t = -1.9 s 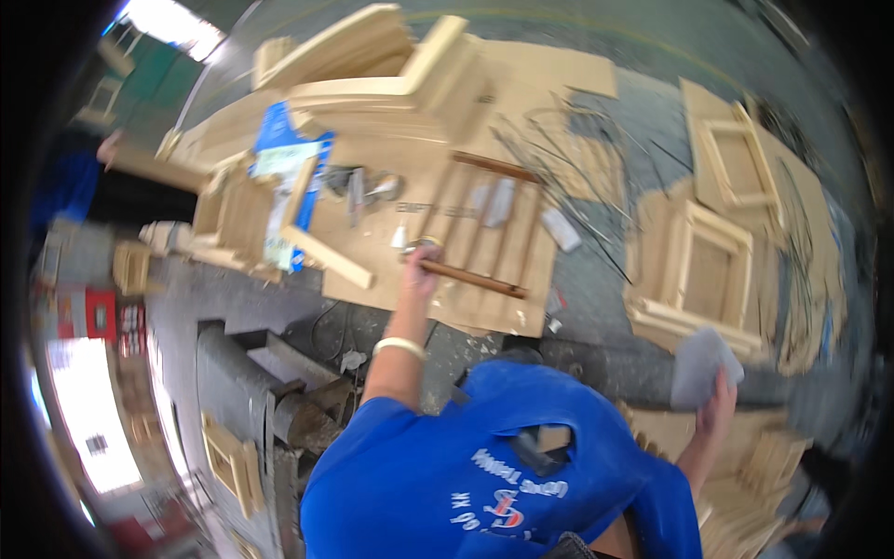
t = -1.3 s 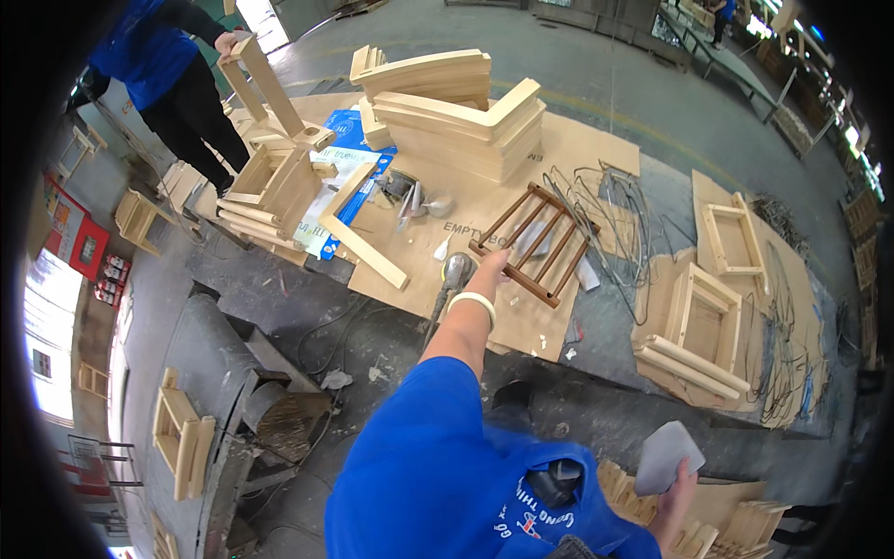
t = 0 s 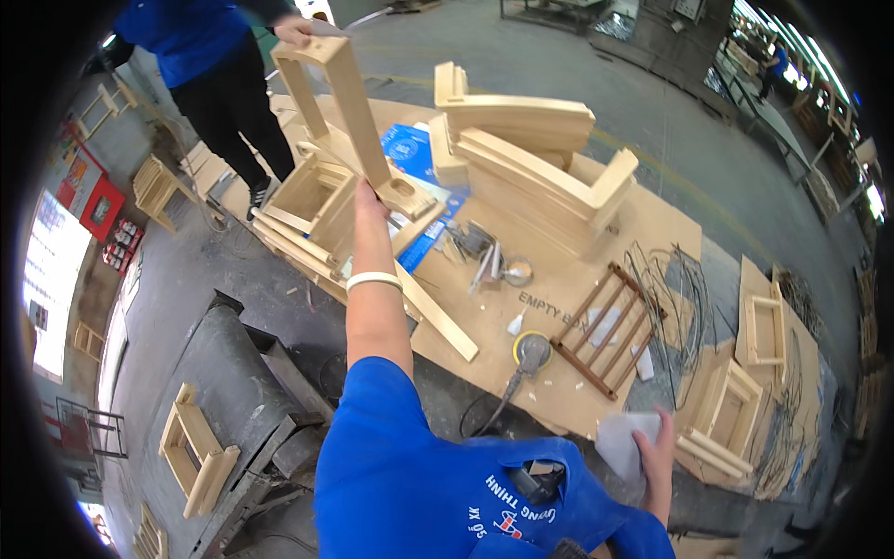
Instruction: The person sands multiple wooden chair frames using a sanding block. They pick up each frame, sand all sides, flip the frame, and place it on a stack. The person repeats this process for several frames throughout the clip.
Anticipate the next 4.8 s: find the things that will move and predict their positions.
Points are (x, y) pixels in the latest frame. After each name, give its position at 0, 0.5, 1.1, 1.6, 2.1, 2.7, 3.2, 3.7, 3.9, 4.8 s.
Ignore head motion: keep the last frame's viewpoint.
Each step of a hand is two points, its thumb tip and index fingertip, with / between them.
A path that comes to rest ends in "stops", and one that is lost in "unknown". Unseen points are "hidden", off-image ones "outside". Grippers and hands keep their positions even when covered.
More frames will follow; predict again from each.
grey sandpaper sheet: (626, 443) (517, 356) (548, 376) (605, 373) (660, 389) (670, 412) (685, 461) outside outside (754, 504)
light wooden chair side frame: (335, 126) (376, 168) (418, 184) (613, 209) (730, 256) (772, 297) (809, 323) (811, 434) (838, 443) (776, 382)
left hand: (369, 165)/(386, 160) (408, 206)/(427, 199) (441, 208)/(467, 202) (593, 174)/(613, 173) (721, 215)/(734, 221) (762, 267)/(770, 275) (783, 316)/(787, 323) (771, 419)/(774, 427) (765, 450)/(778, 414) (672, 368)/(681, 339)
right hand: (637, 433)/(654, 406) (524, 330)/(511, 290) (565, 354)/(559, 341) (553, 393)/(546, 383) (597, 406)/(599, 396) (611, 422)/(617, 421) (625, 478)/(629, 482) (729, 529)/(731, 527) (724, 524)/(729, 523) (804, 452)/(790, 431)

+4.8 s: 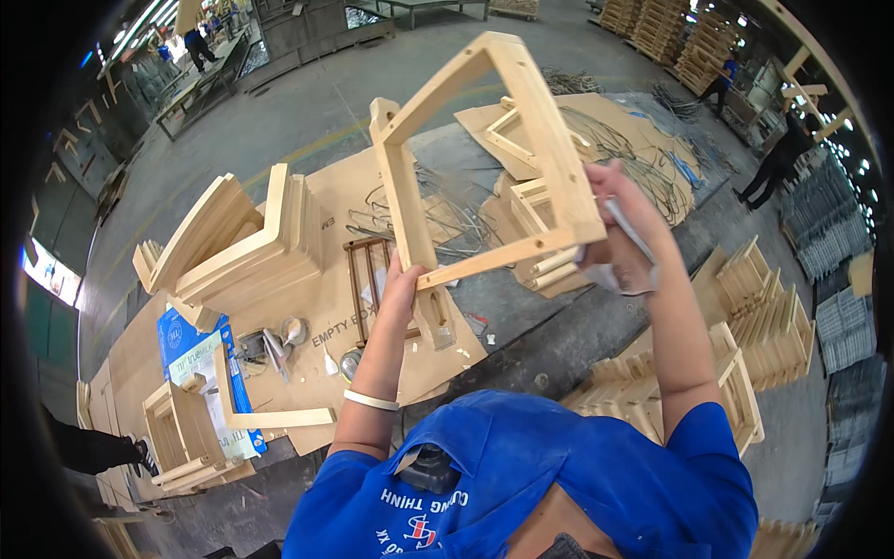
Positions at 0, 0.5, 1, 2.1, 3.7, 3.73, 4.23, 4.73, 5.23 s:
grey sandpaper sheet: (624, 259) (584, 267) (625, 247) (634, 290) outside outside outside outside outside
light wooden chair side frame: (482, 175) (456, 210) (530, 121) (521, 132) stops
left hand: (422, 269)/(411, 242) (383, 196)/(399, 202) (523, 143)/(527, 128) (477, 250)/(473, 230) outside outside outside outside outside
right hand: (606, 168)/(574, 174) (543, 242)/(541, 221) (614, 216)/(615, 212) (614, 264)/(610, 264) outside outside outside outside outside

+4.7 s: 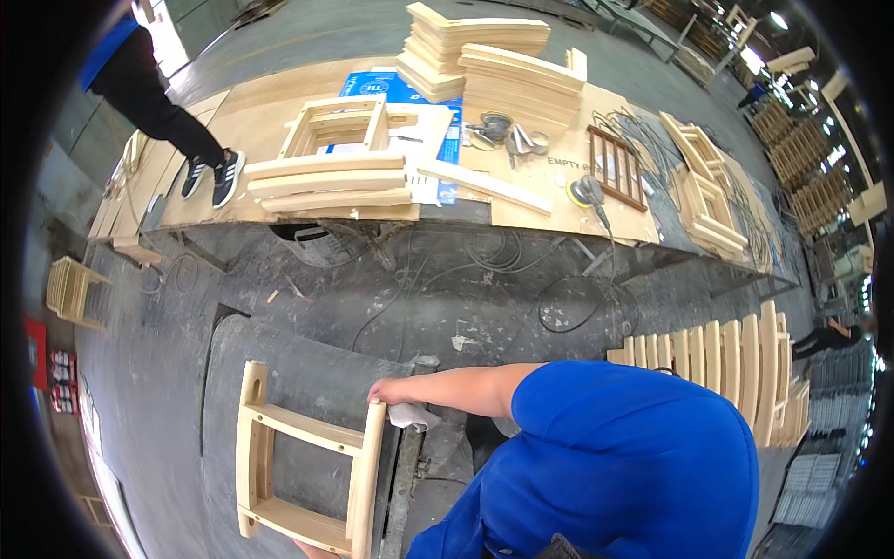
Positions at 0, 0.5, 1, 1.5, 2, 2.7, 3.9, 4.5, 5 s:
grey sandpaper sheet: (412, 415) (416, 417) (613, 353) (739, 347) (782, 325) (756, 258) (756, 265) (807, 312) (723, 439)
bunch of stacked wooden chair frames: (310, 468) (296, 460) (487, 308) (699, 240) (754, 230) (730, 196) (721, 199) hidden hidden
left hand: (286, 464)/(301, 451) (358, 414)/(376, 403) (517, 295)/(527, 297) (636, 211)/(631, 223) (710, 182)/(703, 195) (709, 167)/(708, 174) (714, 168)/(703, 160) (794, 274)/(795, 278) (712, 423)/(707, 439)
right hand: (369, 403)/(369, 405) (371, 395)/(372, 397) (598, 295)/(584, 301) (752, 300)/(740, 301) (794, 283)/(787, 283) (758, 237)/(755, 236) (761, 245)/(759, 250) (818, 297)/(818, 305) (729, 476)/(726, 479)

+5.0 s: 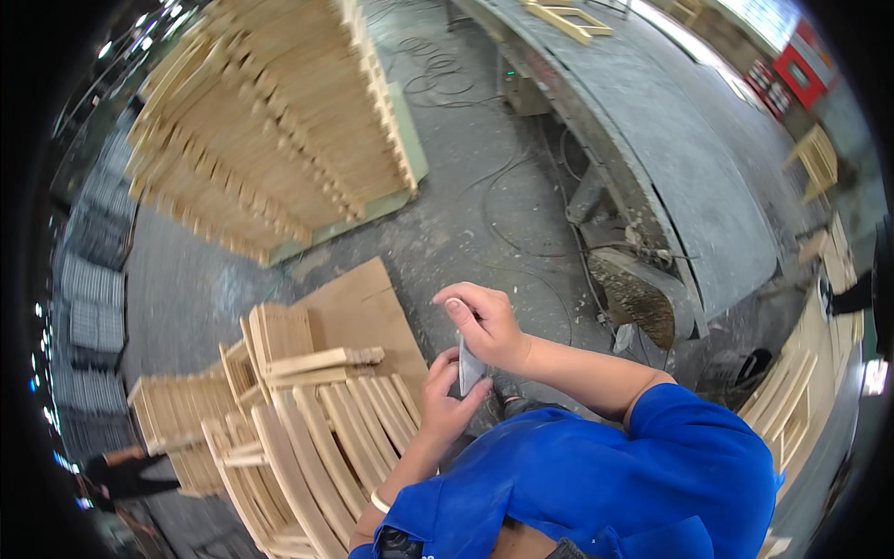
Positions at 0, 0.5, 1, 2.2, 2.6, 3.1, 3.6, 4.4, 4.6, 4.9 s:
grey sandpaper sheet: (469, 366) (490, 261) (420, 146) (565, 80) (591, 75) (617, 44) (607, 68) (602, 65) (602, 69) (607, 78)
left hand: (487, 386)/(474, 361) (470, 266)/(465, 260) (412, 154)/(406, 147) (484, 77)/(485, 76) (535, 39)/(541, 36) (559, 43)/(568, 39) (564, 50)/(565, 46) (566, 48)/(567, 46) (569, 48)/(570, 45) (571, 45)/(576, 38)
right hand: (449, 304)/(440, 299) (506, 273)/(497, 264) (418, 155)/(407, 140) (564, 83)/(564, 78) (593, 68)/(600, 80) (615, 36)/(624, 51) (594, 64)/(601, 58) (588, 64)/(592, 56) (590, 69)/(594, 60) (597, 80)/(602, 72)

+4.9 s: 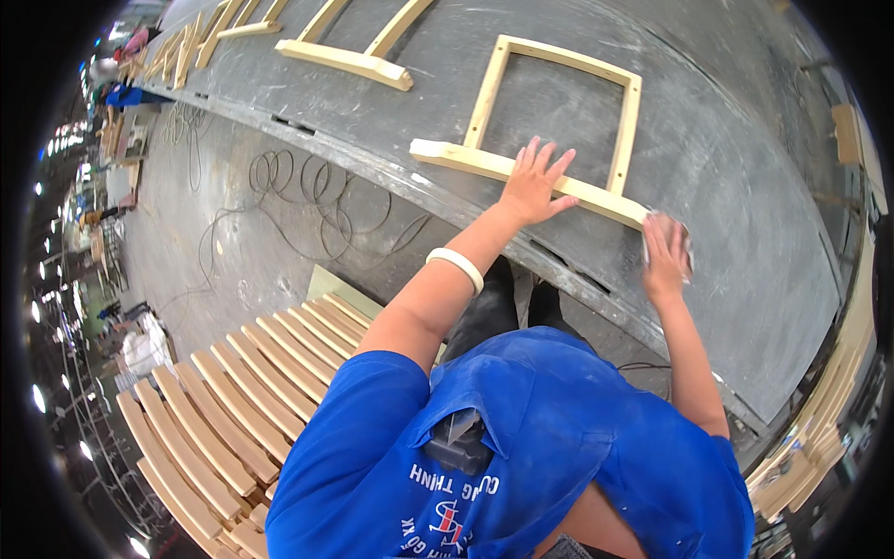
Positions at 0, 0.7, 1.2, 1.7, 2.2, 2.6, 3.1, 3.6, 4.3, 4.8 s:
grey sandpaper sheet: (668, 246) (504, 145) (492, 151) (478, 159) (480, 162) (491, 165) (663, 246) (771, 220) (500, 131) (689, 160)
light wooden chair side frame: (550, 126) (519, 113) (521, 114) (539, 118) (560, 118) (570, 125) (570, 133) (623, 168) (584, 166) (613, 143)
left hand: (573, 198)/(566, 155) (460, 186)/(446, 147) (452, 170)/(448, 149) (456, 172)/(451, 153) (450, 176)/(452, 160) (448, 175)/(448, 159) (443, 161)/(437, 145) (376, 90)/(390, 91) (338, 106)/(401, 88) (409, 74)/(414, 65)
right hand: (650, 252)/(649, 221) (493, 168)/(470, 146) (473, 176)/(458, 154) (459, 181)/(446, 158) (458, 183)/(446, 161) (460, 187)/(450, 160) (680, 230)/(672, 231) (785, 210)/(768, 196) (455, 173)/(426, 125) (637, 161)/(636, 112)

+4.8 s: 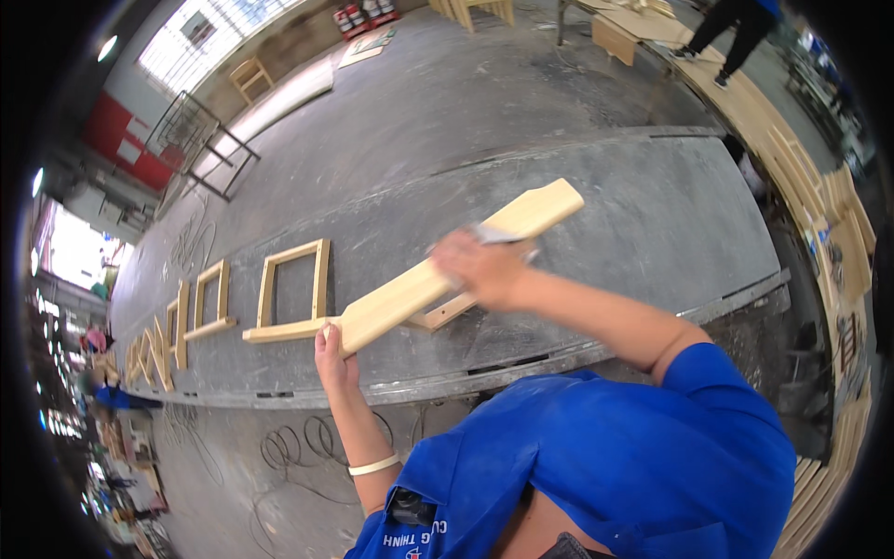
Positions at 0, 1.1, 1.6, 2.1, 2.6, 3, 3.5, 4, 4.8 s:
grey sandpaper sheet: (486, 247) (519, 185) (499, 218) (617, 265) (580, 325) (577, 325) (573, 323) (429, 355) (418, 357)
light wooden chair side frame: (454, 279) (459, 268) (457, 272) (462, 292) (473, 295) stops
left hand: (330, 326)/(329, 319) (398, 385)/(406, 382) (430, 303)/(390, 265) (450, 335)/(440, 341) (421, 356)/(402, 361) (417, 358)/(398, 357) (405, 362)/(392, 357) (372, 369)/(390, 363) (369, 362)/(391, 358)
right hand: (464, 278)/(439, 257) (531, 145)/(498, 155) (523, 194)/(495, 204) (609, 280)/(606, 264) (568, 342)/(549, 326) (561, 340)/(548, 322) (561, 345)/(541, 328) (414, 380)/(395, 364) (418, 386)/(394, 375)

